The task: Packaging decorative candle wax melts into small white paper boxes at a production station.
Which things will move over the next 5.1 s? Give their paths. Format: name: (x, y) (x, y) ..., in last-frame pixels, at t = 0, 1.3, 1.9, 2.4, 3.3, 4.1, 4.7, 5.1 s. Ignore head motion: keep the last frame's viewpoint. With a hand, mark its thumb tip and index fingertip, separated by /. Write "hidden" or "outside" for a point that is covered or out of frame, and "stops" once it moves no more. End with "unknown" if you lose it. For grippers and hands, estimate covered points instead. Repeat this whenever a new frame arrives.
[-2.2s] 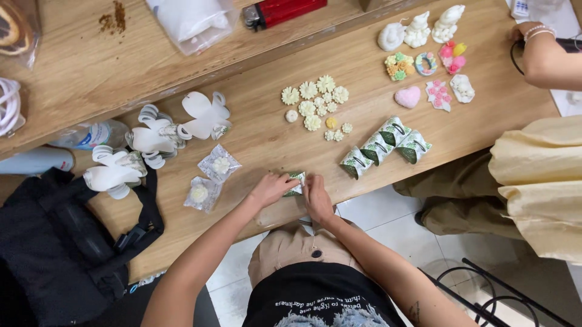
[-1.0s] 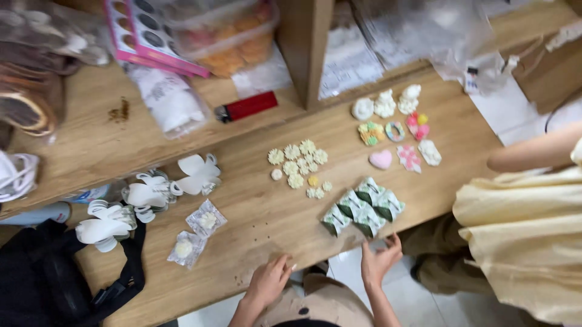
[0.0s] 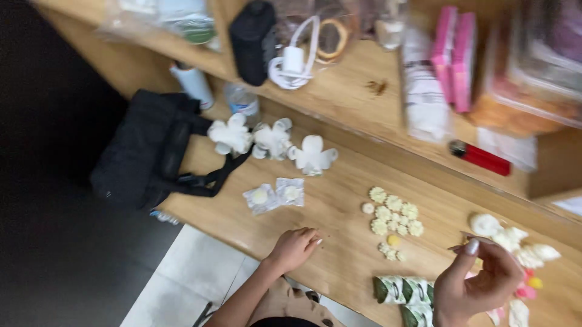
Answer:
white and green foldable paper box: (312, 156) (296, 151) (314, 167) (306, 218) (307, 228) (313, 226) stops
bagged cream flower wax melt: (290, 193) (290, 193) (290, 193) (290, 193) (309, 219) (313, 228) (312, 224) (316, 224)
left hand: (318, 241)/(314, 239) (245, 230)/(248, 225) (255, 226)/(256, 225) (266, 189)/(259, 171) (302, 219)/(297, 211) (289, 222)/(291, 207) (289, 224)/(292, 208) (299, 228)/(287, 219)
right hand: (473, 246)/(488, 252) (302, 163)/(300, 159) (301, 190)/(301, 190) (288, 246)/(292, 233) (323, 234)/(333, 228) (314, 233)/(333, 231) (318, 236)/(324, 221) (339, 234)/(353, 234)

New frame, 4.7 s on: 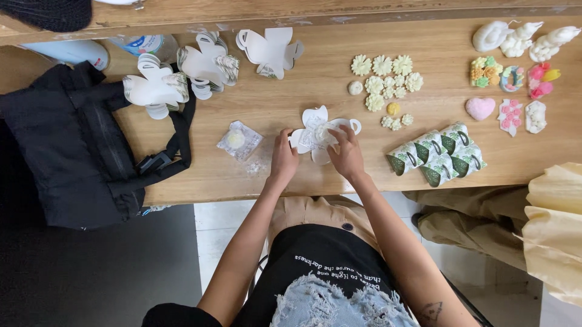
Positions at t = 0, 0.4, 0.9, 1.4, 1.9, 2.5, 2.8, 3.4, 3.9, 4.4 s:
white and green foldable paper box: (319, 135) (321, 135) (325, 134) (315, 133) (316, 134) (316, 139) (320, 140) (332, 139) (333, 139) (320, 148)
left hand: (295, 148)/(289, 129) (306, 147)/(289, 142) (316, 140)/(307, 120) (320, 150)/(314, 122) (328, 151)/(315, 120) (301, 143)/(302, 125) (307, 149)/(311, 128) (322, 148)/(327, 136) (319, 149)/(331, 138) (299, 142)/(311, 124)
right hand: (331, 147)/(331, 130) (351, 134)/(367, 127) (337, 134)/(345, 130) (318, 150)/(319, 134) (328, 141)/(328, 133) (329, 143)/(325, 138) (329, 145)/(326, 139) (334, 142)/(338, 129) (338, 142)/(344, 130) (347, 149)/(327, 119)

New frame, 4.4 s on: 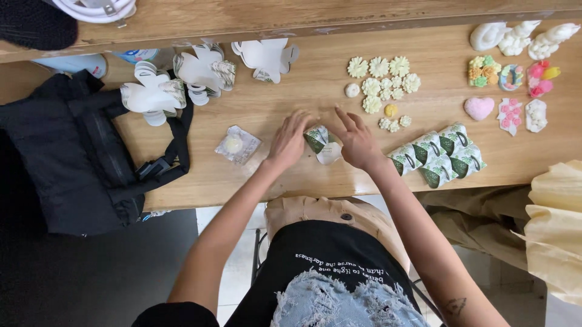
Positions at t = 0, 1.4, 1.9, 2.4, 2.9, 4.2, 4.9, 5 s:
white and green foldable paper box: (318, 142) (314, 146) (317, 144) (321, 142) (328, 146) (435, 205) (411, 185) (410, 186)
left hand: (298, 137)/(309, 118) (321, 158)/(301, 135) (323, 159)/(303, 132) (319, 152)/(313, 133) (321, 152)/(323, 140) (397, 197)/(417, 183) (322, 195)/(321, 179) (315, 190)/(312, 176)
right hand: (346, 142)/(325, 113) (324, 137)/(328, 125) (326, 138)/(333, 134) (329, 138)/(336, 132) (331, 140)/(335, 135) (411, 199)/(400, 191) (419, 196)/(403, 196) (419, 209)/(402, 208)

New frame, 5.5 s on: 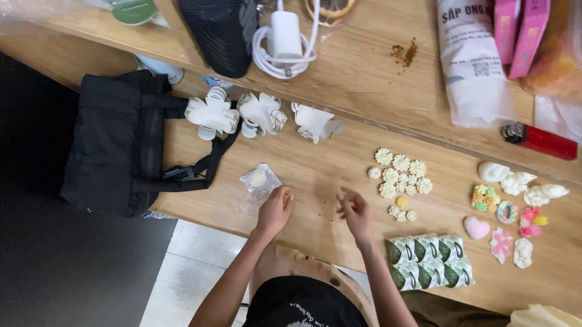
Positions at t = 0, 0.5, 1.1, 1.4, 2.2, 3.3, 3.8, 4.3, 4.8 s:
unfolded white paper box: (315, 123) (312, 133) (292, 162) (287, 163) (274, 171) stops
unfolded white paper box: hidden hidden hidden hidden (287, 90) (254, 94) (270, 103) (280, 110) (267, 109)
left hand: (291, 197)/(288, 190) (274, 202)/(273, 197) (284, 169)/(302, 181) (275, 166)/(300, 184) (268, 120)/(267, 107) (252, 98)/(248, 73) (231, 70)/(237, 68) (266, 105)/(270, 101) (274, 116)/(253, 103)
right hand: (341, 197)/(344, 189) (313, 144)/(316, 139) (287, 194)/(291, 192) (290, 191)/(291, 192) (294, 101)/(293, 93) (278, 95)/(290, 79) (300, 94)/(302, 85) (301, 103)/(301, 99) (295, 111)/(290, 101)

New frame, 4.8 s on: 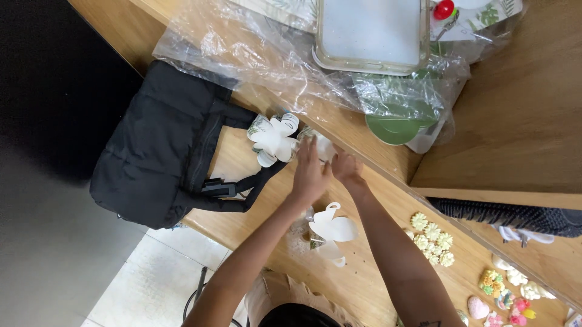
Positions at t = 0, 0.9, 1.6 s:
bagged cream flower wax melt: (301, 223) (299, 207) (303, 230)
unfolded white paper box: (331, 231) (326, 224) (350, 262)
left hand: (328, 160)/(312, 137) (293, 221)/(292, 193) (295, 223)/(281, 206)
right hand: (336, 154)/(334, 141) (334, 230)/(353, 212) (346, 241)/(361, 222)

